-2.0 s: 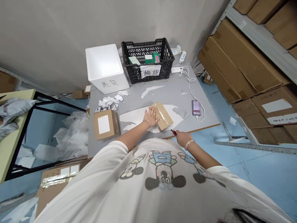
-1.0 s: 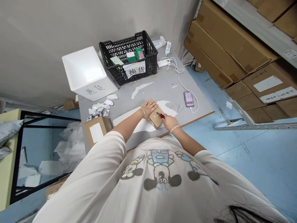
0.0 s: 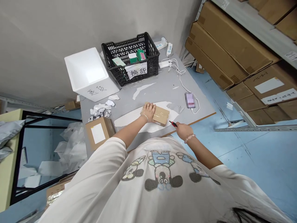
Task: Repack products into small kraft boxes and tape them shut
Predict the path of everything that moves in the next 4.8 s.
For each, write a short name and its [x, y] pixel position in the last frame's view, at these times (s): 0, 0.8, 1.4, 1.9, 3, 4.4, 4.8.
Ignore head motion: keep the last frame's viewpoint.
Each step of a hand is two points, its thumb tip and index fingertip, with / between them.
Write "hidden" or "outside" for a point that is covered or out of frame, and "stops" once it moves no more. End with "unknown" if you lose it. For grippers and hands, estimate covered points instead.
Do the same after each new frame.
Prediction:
long taped kraft carton: [158, 115] [154, 113] [154, 113] [153, 113] [153, 113] [151, 113] [153, 116]
red and black utility knife: [174, 125] [170, 109] [172, 111] [176, 114] [177, 110] stops
left hand: [156, 123]/[155, 105] [157, 120]/[149, 107] [157, 121]/[149, 107] [156, 120]/[148, 107] [150, 114]/[148, 108] [145, 103]/[143, 108] [147, 105]/[143, 111]
right hand: [176, 127]/[177, 127] [168, 109]/[168, 111] [170, 112]/[171, 115] [176, 115]/[175, 117] [161, 117]/[157, 112] [162, 115]/[158, 110] [166, 122]/[161, 122]

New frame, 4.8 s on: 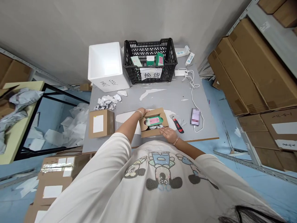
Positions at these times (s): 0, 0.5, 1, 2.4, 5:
long taped kraft carton: [154, 123] [152, 120] [153, 122] [153, 120] [150, 104]
green and white product box: [154, 121] [153, 121] [153, 121] [156, 119] [163, 128]
left hand: [150, 110]/[146, 115] [145, 114]/[134, 108] [141, 126]/[140, 116] [152, 127]/[154, 119] [138, 105]/[134, 106]
right hand: [163, 133]/[159, 131] [164, 124]/[163, 125] [166, 121]/[167, 122] [158, 121]/[158, 120] [162, 132]/[163, 121]

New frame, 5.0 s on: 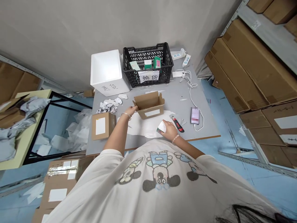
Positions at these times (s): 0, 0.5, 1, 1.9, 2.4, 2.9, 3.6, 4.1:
green and white product box: [162, 127] [160, 125] [159, 125] [158, 121] [159, 122] [159, 122] [160, 122] [164, 123]
left hand: [137, 107]/[134, 108] [154, 130]/[152, 117] [160, 132]/[158, 123] [158, 129]/[154, 120] [157, 125]/[156, 120] [153, 124]/[154, 120] [160, 129]/[160, 118] [163, 130]/[165, 120]
right hand: [161, 132]/[163, 121] [157, 129]/[162, 121] [161, 131]/[160, 120] [166, 115]/[166, 115] [166, 114]/[164, 115] [164, 122]/[166, 117] [159, 127]/[163, 122] [164, 128]/[165, 123]

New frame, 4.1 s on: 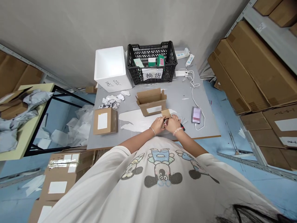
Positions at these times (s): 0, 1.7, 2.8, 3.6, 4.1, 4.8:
green and white product box: [166, 121] [163, 119] [159, 119] [161, 121] [161, 122] [156, 123]
pink bottle: [166, 122] [181, 113] [170, 117] [161, 122] [161, 124] hidden
left hand: [165, 127]/[166, 117] [162, 127]/[162, 115] [161, 129]/[161, 116] [161, 129]/[161, 117] [160, 130]/[160, 117] [153, 125]/[155, 121]
right hand: [165, 125]/[166, 121] [194, 111]/[194, 109] [178, 115]/[176, 111] [162, 125]/[162, 119] [161, 123]/[164, 118] [160, 125]/[159, 118]

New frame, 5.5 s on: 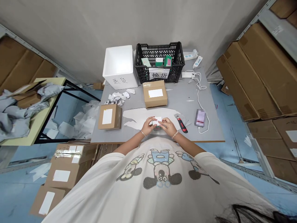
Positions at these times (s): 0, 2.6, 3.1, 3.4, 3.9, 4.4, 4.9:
long taped kraft carton: [155, 94] [155, 94] [155, 95] [155, 93] [161, 120] [159, 122] [156, 123]
green and white product box: [157, 122] [170, 61] stops
left hand: [157, 125]/[157, 121] [175, 56]/[174, 56] [145, 90]/[147, 94] [137, 90]/[143, 93] [146, 116]/[147, 115] [144, 124]/[145, 116] [141, 120]/[141, 118]
right hand: [160, 126]/[157, 123] [180, 99]/[177, 98] unknown

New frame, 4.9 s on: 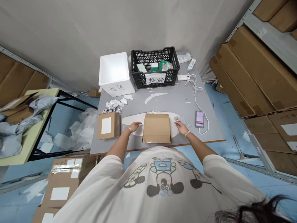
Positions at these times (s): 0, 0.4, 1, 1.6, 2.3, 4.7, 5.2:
long taped kraft carton: [157, 128] [157, 128] [159, 134] [156, 131] [157, 136] hidden [95, 130]
left hand: [141, 126]/[141, 124] [148, 120]/[150, 117] [146, 126]/[150, 123] [146, 123]/[144, 122] [146, 134]/[143, 134] unknown
right hand: [177, 128]/[173, 124] [169, 120]/[166, 118] [169, 124]/[166, 122] [171, 123]/[172, 118] [163, 133]/[162, 126] [84, 119]/[86, 118] [108, 115]/[110, 115]

